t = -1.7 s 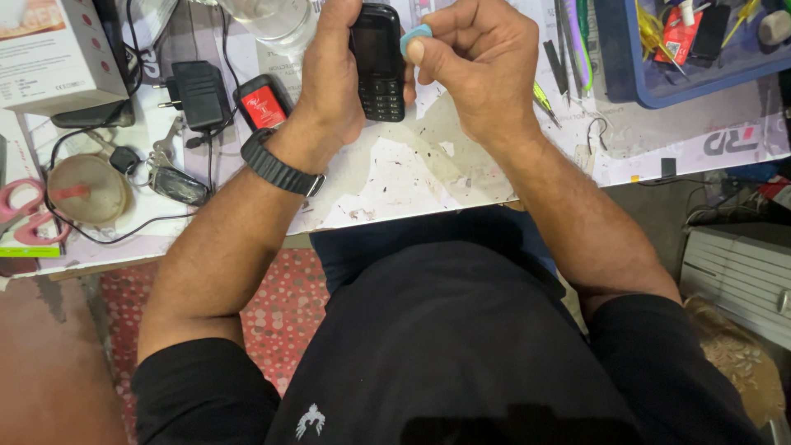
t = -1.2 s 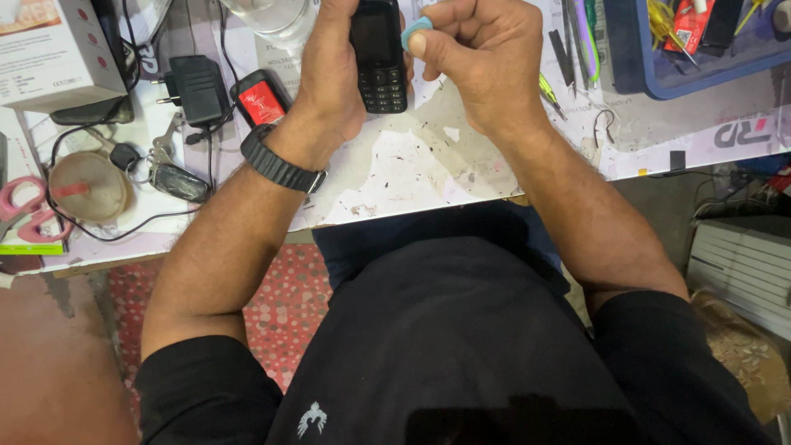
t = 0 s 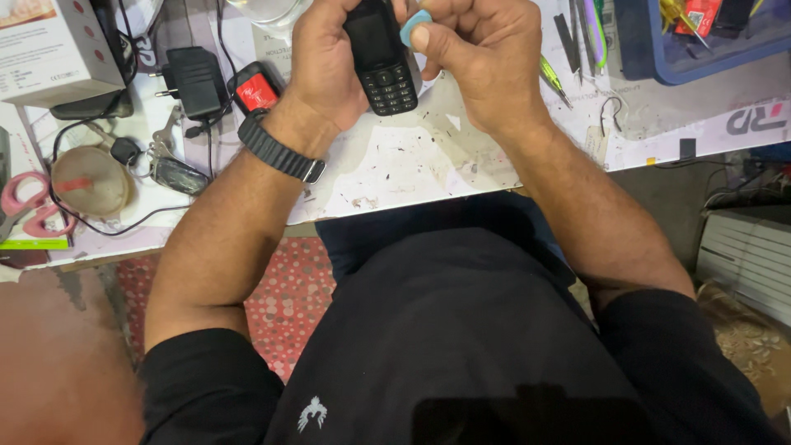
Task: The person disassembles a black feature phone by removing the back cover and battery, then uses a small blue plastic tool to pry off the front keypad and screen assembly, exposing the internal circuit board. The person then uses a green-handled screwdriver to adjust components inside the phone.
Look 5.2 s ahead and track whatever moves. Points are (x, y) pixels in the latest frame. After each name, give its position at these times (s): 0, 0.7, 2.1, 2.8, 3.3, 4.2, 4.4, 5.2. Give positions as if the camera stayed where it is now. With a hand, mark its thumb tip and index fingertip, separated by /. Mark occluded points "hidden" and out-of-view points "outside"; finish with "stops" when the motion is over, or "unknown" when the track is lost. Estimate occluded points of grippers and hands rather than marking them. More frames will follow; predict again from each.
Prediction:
black feature phone body: (379, 57) (374, 59) (382, 58) (383, 56) (377, 52) (385, 48) (411, 36) (409, 40)
black front cover with keypad: (381, 59) (375, 61) (383, 60) (384, 59) (378, 54) (387, 51) (411, 39) (404, 43)
small blue plastic pry pick: (415, 27) (412, 43) (429, 76) (431, 86) (539, 19) (518, 36) stops
left hand: outside/(390, 3) outside/(381, 15) outside/(390, 16) outside/(389, 16) outside/(384, 4) outside/(376, 4) outside/(381, 7) (415, 12)/(408, 8)
right hand: (416, 32)/(420, 20) (409, 44)/(415, 39) (427, 76)/(435, 66) (430, 88)/(435, 79) (539, 33)/(545, 18) (401, 73)/(397, 54) (424, 59)/(420, 45) (431, 38)/(424, 37)

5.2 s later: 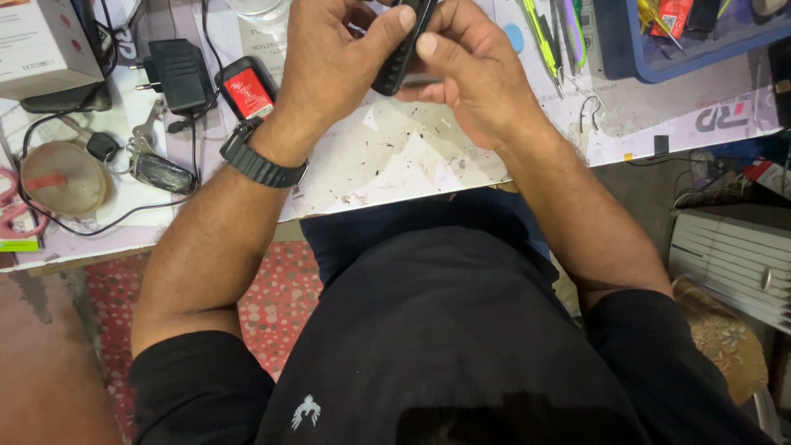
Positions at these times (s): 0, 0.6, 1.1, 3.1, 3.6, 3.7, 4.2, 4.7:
black feature phone body: (405, 40) (412, 43) (421, 39) (408, 46) (408, 45) (408, 45) (416, 33) (427, 32)
black front cover with keypad: (400, 42) (409, 40) (419, 33) (404, 48) (404, 47) (404, 47) (417, 33) (426, 34)
left hand: (412, 12)/(404, 8) (425, 49)/(407, 20) (423, 67)/outside (421, 67)/(407, 28) unknown
right hand: (427, 37)/(419, 37) (440, 32)/(427, 16) (434, 44)/outside (442, 40)/(427, 47) (442, 36)/(423, 40) (443, 35)/(423, 39) (434, 30)/outside (441, 20)/outside

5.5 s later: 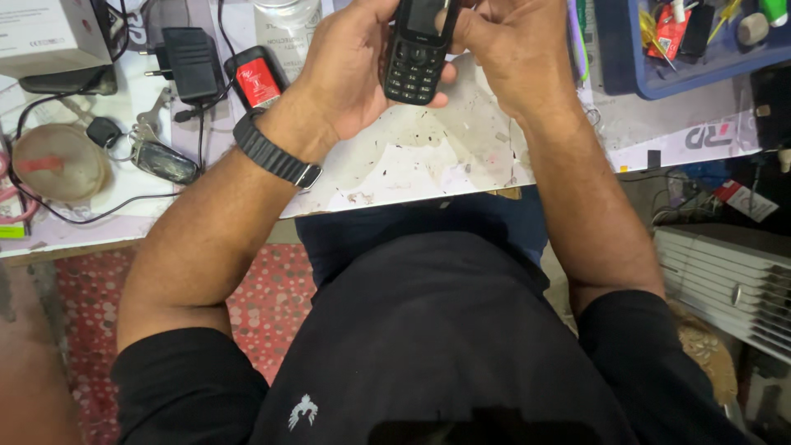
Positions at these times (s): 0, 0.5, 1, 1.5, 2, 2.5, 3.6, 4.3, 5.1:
black feature phone body: (420, 43) (411, 45) (401, 32) (388, 15) (389, 14) (389, 11) (387, 32) (383, 18) (411, 37)
black front cover with keypad: (420, 46) (412, 46) (407, 37) (397, 17) (395, 18) (395, 17) (480, 30) (373, 107) (315, 109)
left hand: outside/(447, 17) outside/(426, 13) outside/(406, 13) outside outside outside outside outside outside
right hand: (444, 15)/(448, 11) (407, 70)/(440, 20) (399, 72)/(425, 24) (388, 69)/outside (386, 71)/outside (394, 73)/outside (521, 38)/outside (394, 102)/(400, 72) (435, 74)/(420, 66)

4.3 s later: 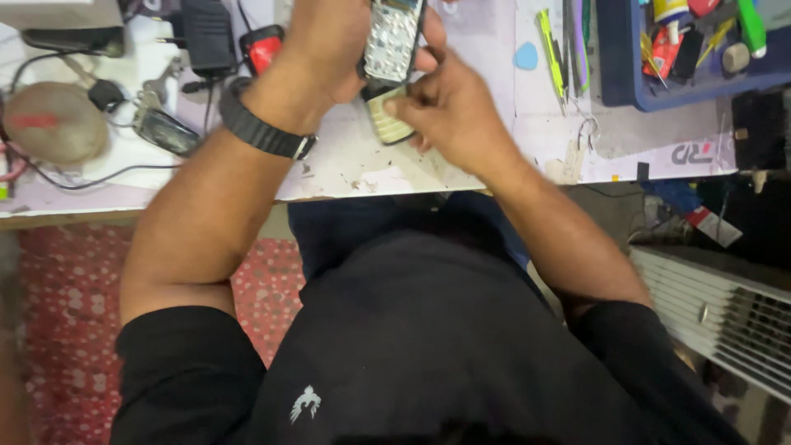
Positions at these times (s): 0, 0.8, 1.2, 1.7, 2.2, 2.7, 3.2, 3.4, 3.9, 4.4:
black feature phone body: (397, 20) (423, 40) (456, 48) (449, 50) (457, 35) (451, 52) (427, 75) (431, 75) (440, 70) (449, 66)
black front cover with keypad: (387, 101) (336, 95) (336, 95) (336, 95) (292, 64) (297, 93) stops
left hand: outside outside/(445, 5) unknown
right hand: (398, 103)/(406, 75) (442, 78)/(428, 70) (476, 70)/(464, 64) (467, 71)/(455, 65) (477, 63)/(466, 53) (465, 83)/(453, 75) (496, 76)/(511, 50) (519, 76)/(520, 60) (481, 77)/(483, 61) (471, 89)/(463, 72)

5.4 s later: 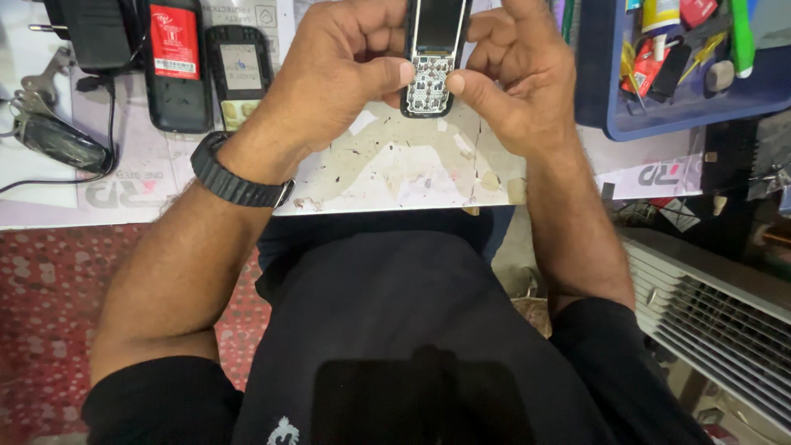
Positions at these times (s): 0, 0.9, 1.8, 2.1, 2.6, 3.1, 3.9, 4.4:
black feature phone body: (435, 47) (435, 43) (437, 43) (437, 45) (437, 49) (436, 52) (437, 36) (447, 29)
left hand: (413, 68)/(429, 42) (410, 73)/(435, 18) (413, 73)/(435, 15) (412, 74)/(434, 18) (411, 78)/(435, 28) (412, 74)/(433, 24) (413, 63)/(433, 14) (423, 74)/(441, 13)
right hand: (449, 75)/outside (458, 58)/(488, 30) (453, 80)/(477, 74) (452, 82)/(475, 74) (446, 62)/(474, 37) (453, 52)/(495, 1) (464, 67)/(451, 27) (473, 61)/(460, 21)

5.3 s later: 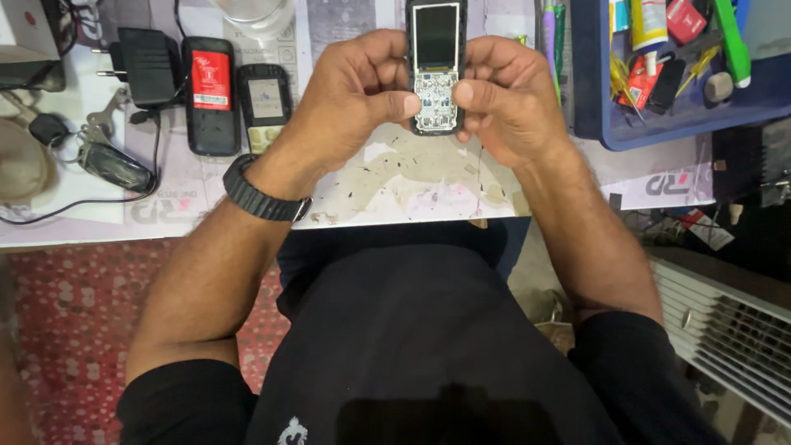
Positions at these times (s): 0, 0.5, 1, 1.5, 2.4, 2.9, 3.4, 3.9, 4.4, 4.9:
left hand: (418, 102)/(436, 53) (426, 100)/(432, 65) (423, 96)/(403, 94) (429, 91)/(406, 84) (428, 94)/(396, 99) (427, 91)/(412, 95) (426, 98)/(403, 99) (430, 101)/(431, 79) (425, 101)/(429, 65) (422, 104)/(429, 72)
right hand: (461, 87)/(450, 62) (454, 93)/(455, 81) (447, 104)/(447, 78) (440, 99)/(446, 79) (440, 97)/(447, 81) (447, 88)/(445, 81) (446, 97)/(446, 85) (444, 99)/(444, 84) (448, 111)/(445, 82) (450, 108)/(443, 91)

